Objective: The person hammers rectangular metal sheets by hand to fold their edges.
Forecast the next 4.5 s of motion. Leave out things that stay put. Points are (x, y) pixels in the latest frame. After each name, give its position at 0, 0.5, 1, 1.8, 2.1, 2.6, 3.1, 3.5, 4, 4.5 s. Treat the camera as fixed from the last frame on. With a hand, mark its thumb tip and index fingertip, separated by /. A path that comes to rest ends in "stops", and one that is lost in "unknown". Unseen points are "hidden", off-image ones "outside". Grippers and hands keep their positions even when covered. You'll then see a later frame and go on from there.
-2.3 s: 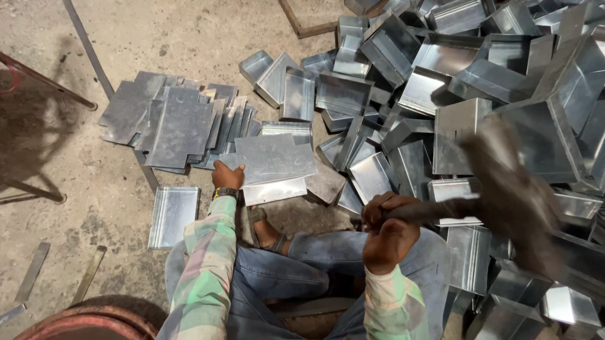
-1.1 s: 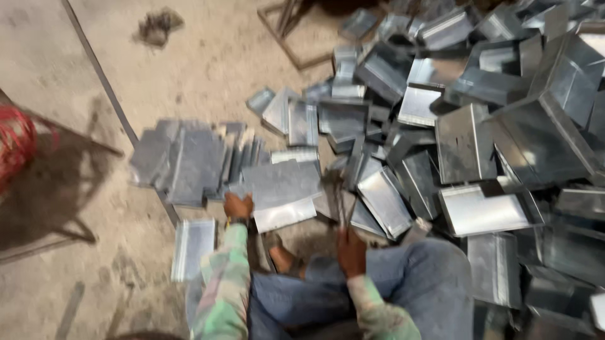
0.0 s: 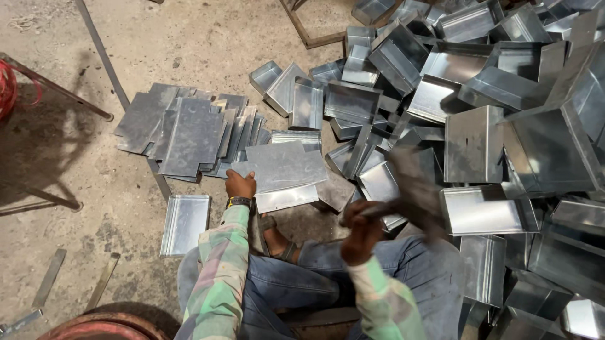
ball-peen hammer: (402, 203) (412, 180) (342, 174) (357, 178) (342, 191) (343, 192) (339, 193) (327, 197) stops
right hand: (360, 220)/(355, 213) (382, 225)/(371, 220) (343, 218)/(344, 210) (347, 220)/(359, 200) (342, 228)/(352, 210) (344, 223)/(351, 204) (338, 226)/(346, 207) (329, 230)/(335, 213) (327, 229)/(336, 211) (327, 224)/(334, 206)

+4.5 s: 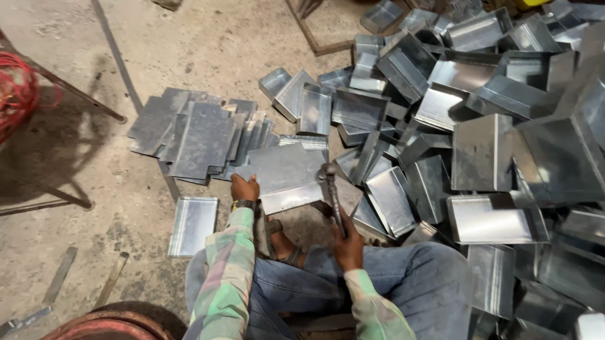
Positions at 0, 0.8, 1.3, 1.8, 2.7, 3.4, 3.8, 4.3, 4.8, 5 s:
ball-peen hammer: (333, 194) (345, 195) (362, 176) (382, 177) (334, 194) (347, 197) (347, 187) (355, 164) (362, 179) (381, 174)
notched flat metal sheet: (286, 177) (264, 154) (161, 129) stops
rectangular steel anvil block: (345, 196) (345, 196) (345, 196) (337, 166) (308, 188) stops
metal chair with red cable coil: (28, 118) (28, 118) (28, 118) (28, 118) (28, 118) outside outside outside (49, 289) (49, 289)
shallow folded metal tray: (193, 227) (193, 227) (193, 227) (193, 227) (193, 227) (193, 227) (193, 227) (193, 227) (193, 227) (208, 204)
left hand: (254, 174)/(238, 176) (221, 159)/(214, 163) (300, 155)/(289, 146) (316, 168)/(300, 178) (173, 134)/(132, 147) outside outside outside (209, 211)/(188, 207) (219, 201)/(204, 201)
right hand: (333, 222)/(340, 205) (345, 225)/(353, 209) (358, 213)/(368, 197) (374, 214)/(386, 200) (338, 224)/(344, 208) (350, 224)/(356, 208) (351, 218)/(357, 203) (360, 202)/(366, 182) (369, 216)/(374, 195) (383, 212)/(391, 192)

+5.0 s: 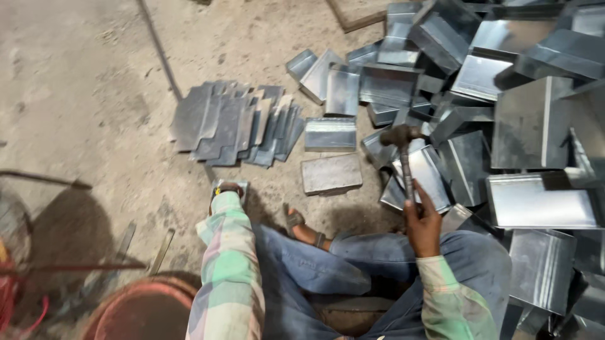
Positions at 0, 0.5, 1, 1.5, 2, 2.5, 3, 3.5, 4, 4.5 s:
ball-peen hammer: (405, 161) (385, 165) (387, 172) (391, 177) (368, 191) (383, 175) (375, 182) (386, 169) (372, 168) (400, 183)
shallow folded metal tray: (230, 194) (234, 190) (323, 178) (328, 183) (324, 170) (322, 160) (321, 163) (320, 178) (321, 181) (337, 184)
left hand: (244, 190)/(230, 190) (245, 180)/(240, 174) (348, 200)/(351, 197) (333, 179)/(312, 157) (325, 167)/(308, 147) (323, 165)/(305, 144) (321, 166)/(306, 143) (322, 189)/(308, 159) (324, 190)/(310, 159) (320, 172)/(316, 161)
right hand: (407, 202)/(416, 181) (386, 202)/(390, 193) (382, 214)/(385, 208) (393, 207)/(386, 209) (368, 214)/(378, 207) (379, 206)/(388, 192) (373, 208)/(384, 196) (377, 200)/(386, 182) (371, 200)/(381, 182) (396, 210)/(406, 203)

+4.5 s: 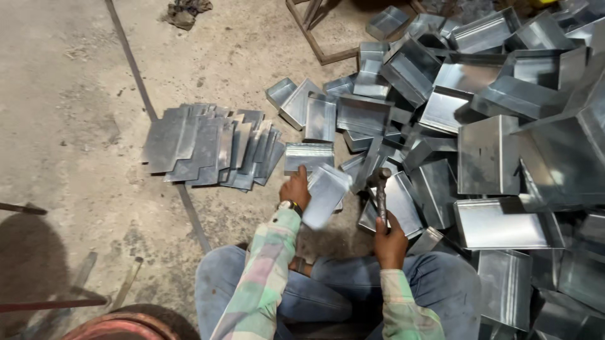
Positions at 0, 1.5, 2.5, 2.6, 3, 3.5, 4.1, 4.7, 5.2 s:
ball-peen hammer: (381, 195) (370, 177) (377, 183) (380, 179) (349, 185) (364, 184) (345, 199) (344, 189) (379, 165)
shallow folded metal tray: (324, 195) (309, 186) (306, 189) (304, 188) (303, 187) (303, 186) (315, 222) (318, 216) (324, 175)
left hand: (306, 185)/(301, 173) (326, 197)/(310, 164) (304, 179)/(307, 174) (309, 193)/(309, 177) (309, 191)/(306, 174) (304, 179)/(301, 170) (320, 219)/(323, 218) (317, 214)/(319, 211) (303, 186)/(296, 174)
right hand: (379, 221)/(387, 214) (367, 207)/(375, 192) (376, 213)/(379, 200) (377, 212)/(381, 196) (355, 213)/(361, 199) (366, 214)/(369, 199) (345, 216)/(349, 203) (350, 219)/(357, 202) (376, 215)/(382, 184)

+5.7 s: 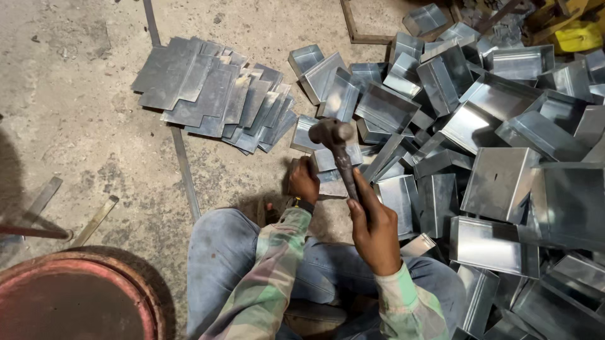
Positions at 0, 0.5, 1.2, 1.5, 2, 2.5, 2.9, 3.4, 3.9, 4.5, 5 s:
ball-peen hammer: (341, 159) (348, 185) (383, 194) (366, 190) (348, 181) (320, 182) (389, 177) (372, 182) (349, 176) (425, 189) (364, 187)
shallow folded metal tray: (336, 161) (337, 168) (325, 179) (319, 173) (328, 176) (339, 167) (309, 174) (311, 177) (326, 175) (309, 182) (304, 181)
left hand: (311, 176)/(305, 157) (316, 178)/(308, 158) (332, 177)/(334, 163) (297, 184)/(271, 168) (305, 187)/(295, 164) (306, 187)/(295, 165) (308, 171)/(312, 160) (310, 167)/(314, 160) (302, 182)/(297, 166) (314, 180)/(316, 171) (311, 183)/(311, 170)
right hand: (353, 204)/(357, 173) (354, 218)/(360, 194) (378, 227)/(390, 206) (366, 228)/(376, 204) (349, 222)/(359, 195) (330, 212)/(332, 189) (388, 224)/(398, 198) (373, 222)/(382, 198) (357, 223)/(365, 198) (403, 228)/(422, 209) (366, 216)/(376, 197)

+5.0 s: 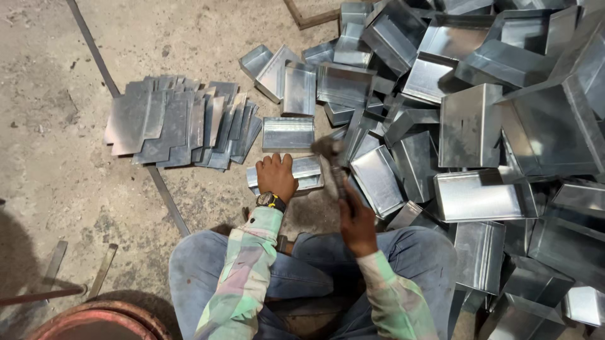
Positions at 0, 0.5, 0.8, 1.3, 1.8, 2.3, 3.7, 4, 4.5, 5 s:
ball-peen hammer: (334, 168) (336, 178) (347, 175) (364, 174) (355, 176) (404, 159) (350, 173) (345, 169) (339, 169) (339, 181)
shallow folded metal tray: (286, 175) (288, 176) (294, 175) (271, 161) (82, 36) (17, 12) stops
shallow folded metal tray: (378, 180) (378, 180) (378, 180) (378, 180) (378, 180) (378, 180) (292, 165) (294, 158) (297, 152) (294, 161)
left hand: (291, 176)/(287, 163) (290, 174)/(287, 159) (293, 177)/(291, 159) (259, 159)/(257, 168) (127, 97)/(95, 129) (311, 137)/(307, 126) (267, 173)/(247, 165) (300, 158)/(281, 133) (300, 153)/(285, 129) (301, 159)/(286, 133)
right hand: (343, 197)/(348, 175) (342, 207)/(345, 185) (351, 199)/(356, 180) (362, 194)/(368, 177) (356, 197)/(360, 180) (399, 189)/(410, 170) (353, 200)/(362, 180) (348, 198)/(358, 179) (342, 196)/(353, 177) (339, 207)/(348, 186)

